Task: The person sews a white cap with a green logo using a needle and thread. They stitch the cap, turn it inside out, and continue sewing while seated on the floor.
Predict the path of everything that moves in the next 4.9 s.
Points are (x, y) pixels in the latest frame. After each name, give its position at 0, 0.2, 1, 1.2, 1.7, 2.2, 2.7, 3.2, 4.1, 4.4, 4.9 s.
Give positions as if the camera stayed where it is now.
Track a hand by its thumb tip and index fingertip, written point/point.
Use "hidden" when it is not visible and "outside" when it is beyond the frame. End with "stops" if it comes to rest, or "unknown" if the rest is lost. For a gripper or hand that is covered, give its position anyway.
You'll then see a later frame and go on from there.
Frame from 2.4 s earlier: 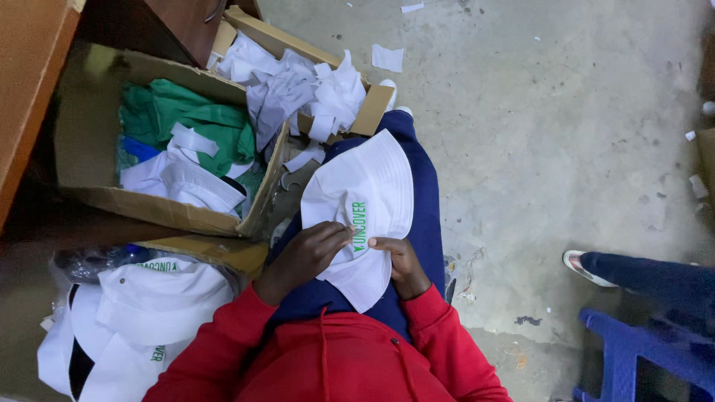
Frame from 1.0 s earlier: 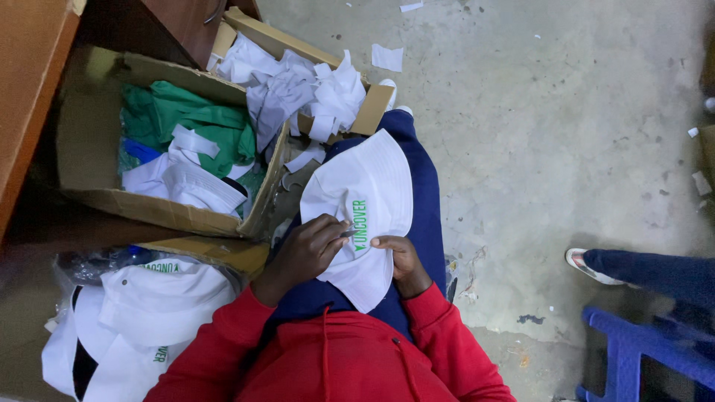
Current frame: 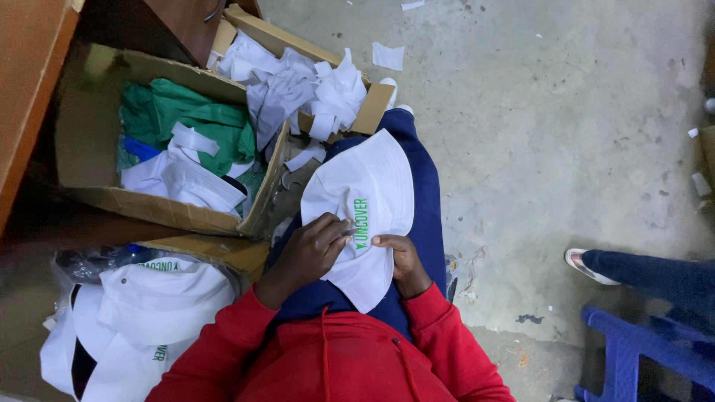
white bucket hat with green logo and black lining: (360, 217) (360, 217) (360, 216) (361, 217) (361, 216) (362, 216) (361, 217) (359, 215) (345, 229) (348, 216) (352, 223)
white embroidery backing paper: hidden hidden hidden hidden hidden hidden hidden hidden (346, 243) (348, 238) (364, 237)
left hand: (352, 242)/(354, 235) (350, 244)/(351, 238) (351, 243)/(353, 235) (352, 243)/(353, 237) (353, 241)/(355, 234) (352, 242)/(355, 235) (353, 243)/(355, 235) (353, 242)/(354, 229) (350, 226)/(363, 223) (356, 216)/(372, 205) (349, 207)/(357, 209)
right hand: (373, 247)/(361, 234) (373, 244)/(360, 235) (375, 243)/(362, 237) (374, 244)/(362, 239) (376, 244)/(364, 238) (376, 245)/(364, 237) (375, 243)/(362, 238) (371, 246)/(359, 237) (364, 252)/(357, 245) (350, 254)/(366, 231) (377, 239)/(375, 238)

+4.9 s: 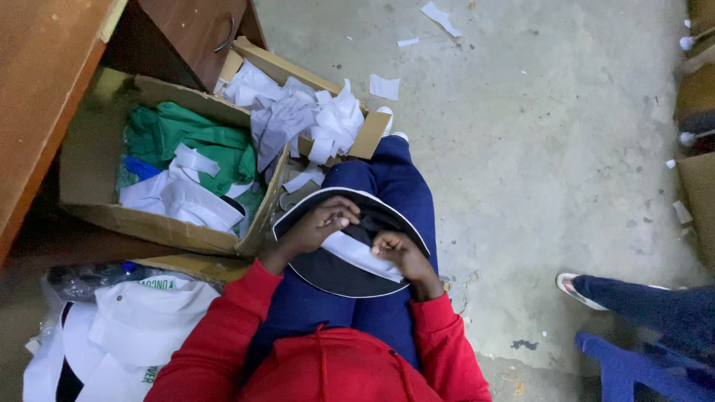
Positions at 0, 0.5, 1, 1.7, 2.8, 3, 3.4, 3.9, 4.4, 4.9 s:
white bucket hat with green logo and black lining: (351, 242) (355, 242) (377, 236) (388, 235) (388, 211) (384, 231) (371, 227) (364, 227) stops
white embroidery backing paper: (362, 256) (377, 261) (387, 232) (393, 231) (399, 216) (388, 236) (379, 221) (372, 221) (365, 225) (381, 217)
left hand: (349, 226)/(357, 229) (360, 249)/(363, 251) (364, 228)/(369, 229) (367, 227)/(372, 226) (374, 222)/(379, 228) (399, 245)/(386, 243) (386, 238)/(386, 230) (378, 235)/(379, 233) (379, 236)/(378, 222) (382, 236)/(368, 237)
right hand: (374, 259)/(373, 257) (390, 233)/(382, 234) (445, 198)/(434, 199) (399, 232)/(399, 234) (405, 233)/(409, 220) (408, 251)/(408, 247) (396, 233)/(394, 234) (382, 232)/(387, 236) (381, 235)/(375, 222) (388, 227)/(380, 229)

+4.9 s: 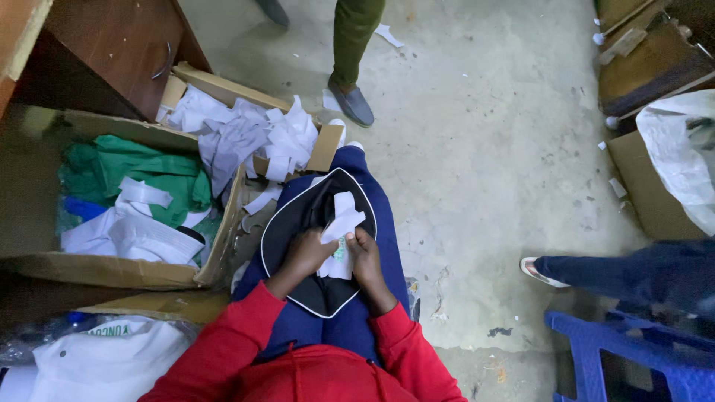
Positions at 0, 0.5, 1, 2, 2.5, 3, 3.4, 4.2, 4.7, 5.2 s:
white bucket hat with green logo and black lining: (320, 242) (318, 245) (324, 236) (329, 241) (334, 239) (335, 236) (330, 237) (304, 255) stops
small dark thread snips: hidden hidden hidden hidden hidden hidden (323, 210) (289, 244) (292, 253) (295, 241)
white embroidery backing paper: (341, 229) (341, 238) (354, 225) (285, 206) (286, 126) (294, 130) stops
left hand: (342, 248)/(329, 250) (330, 249)/(325, 246) (336, 249)/(329, 236) (287, 209)/(291, 217) (281, 102)/(281, 124) (359, 226)/(350, 206) (333, 227)/(320, 228) (307, 250)/(306, 252) (302, 258)/(300, 257) (302, 255)/(291, 257)
right hand: (347, 237)/(340, 240) (352, 250)/(343, 252) (365, 233)/(359, 240) (324, 245)/(318, 251) (319, 249)/(319, 253) (313, 252)/(313, 256) (345, 277)/(354, 276) (310, 259)/(309, 245) (304, 254)/(312, 253) (302, 259)/(302, 256)

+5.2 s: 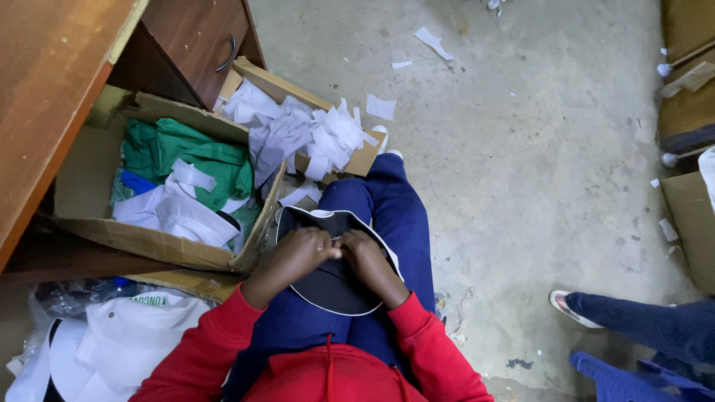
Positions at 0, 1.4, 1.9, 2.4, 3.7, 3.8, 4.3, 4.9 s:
white bucket hat with green logo and black lining: (338, 260) (382, 225) (382, 243) (380, 252) (407, 241) (420, 225) (377, 232) (387, 248)
small dark thread snips: (334, 241) (348, 246) (352, 250) (357, 255) hidden hidden (366, 237) (346, 233)
left hand: (340, 256)/(328, 256) (352, 259)/(351, 241) (358, 261)/(359, 260) (363, 265)/(359, 267) (335, 148)/(333, 170) (334, 190)/(332, 201) (387, 263)/(387, 212) (362, 248)/(369, 229)
right hand: (338, 259)/(338, 256) (399, 242)/(409, 243) (360, 262)/(361, 257) (362, 261)/(361, 265) (393, 240)/(391, 238) (398, 244)/(394, 240) (421, 251)/(384, 229) (413, 250)/(386, 239)

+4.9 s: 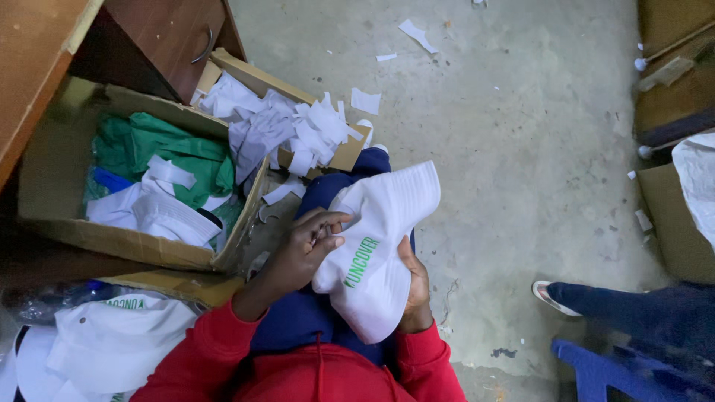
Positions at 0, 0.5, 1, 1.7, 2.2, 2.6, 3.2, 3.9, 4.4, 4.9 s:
white bucket hat with green logo and black lining: (371, 243) (359, 252) (371, 251) (375, 248) (373, 249) stops
small dark thread snips: (328, 229) (331, 236) (333, 243) (347, 266) (344, 269) (343, 275) stops
left hand: (345, 244)/(352, 225) (347, 236)/(347, 231) (347, 264)/(347, 219) (348, 284)/(350, 274) (346, 281)/(344, 281) (348, 284)/(352, 279) (346, 284)/(345, 282) (343, 284)/(349, 280) (343, 288)/(348, 287) (342, 286)/(349, 280)
right hand: (398, 244)/(370, 234) (372, 275)/(355, 258) (375, 266)/(378, 239) (373, 273)/(389, 248) (365, 282)/(376, 251) (365, 284)/(373, 256) (364, 281)/(375, 252) stops

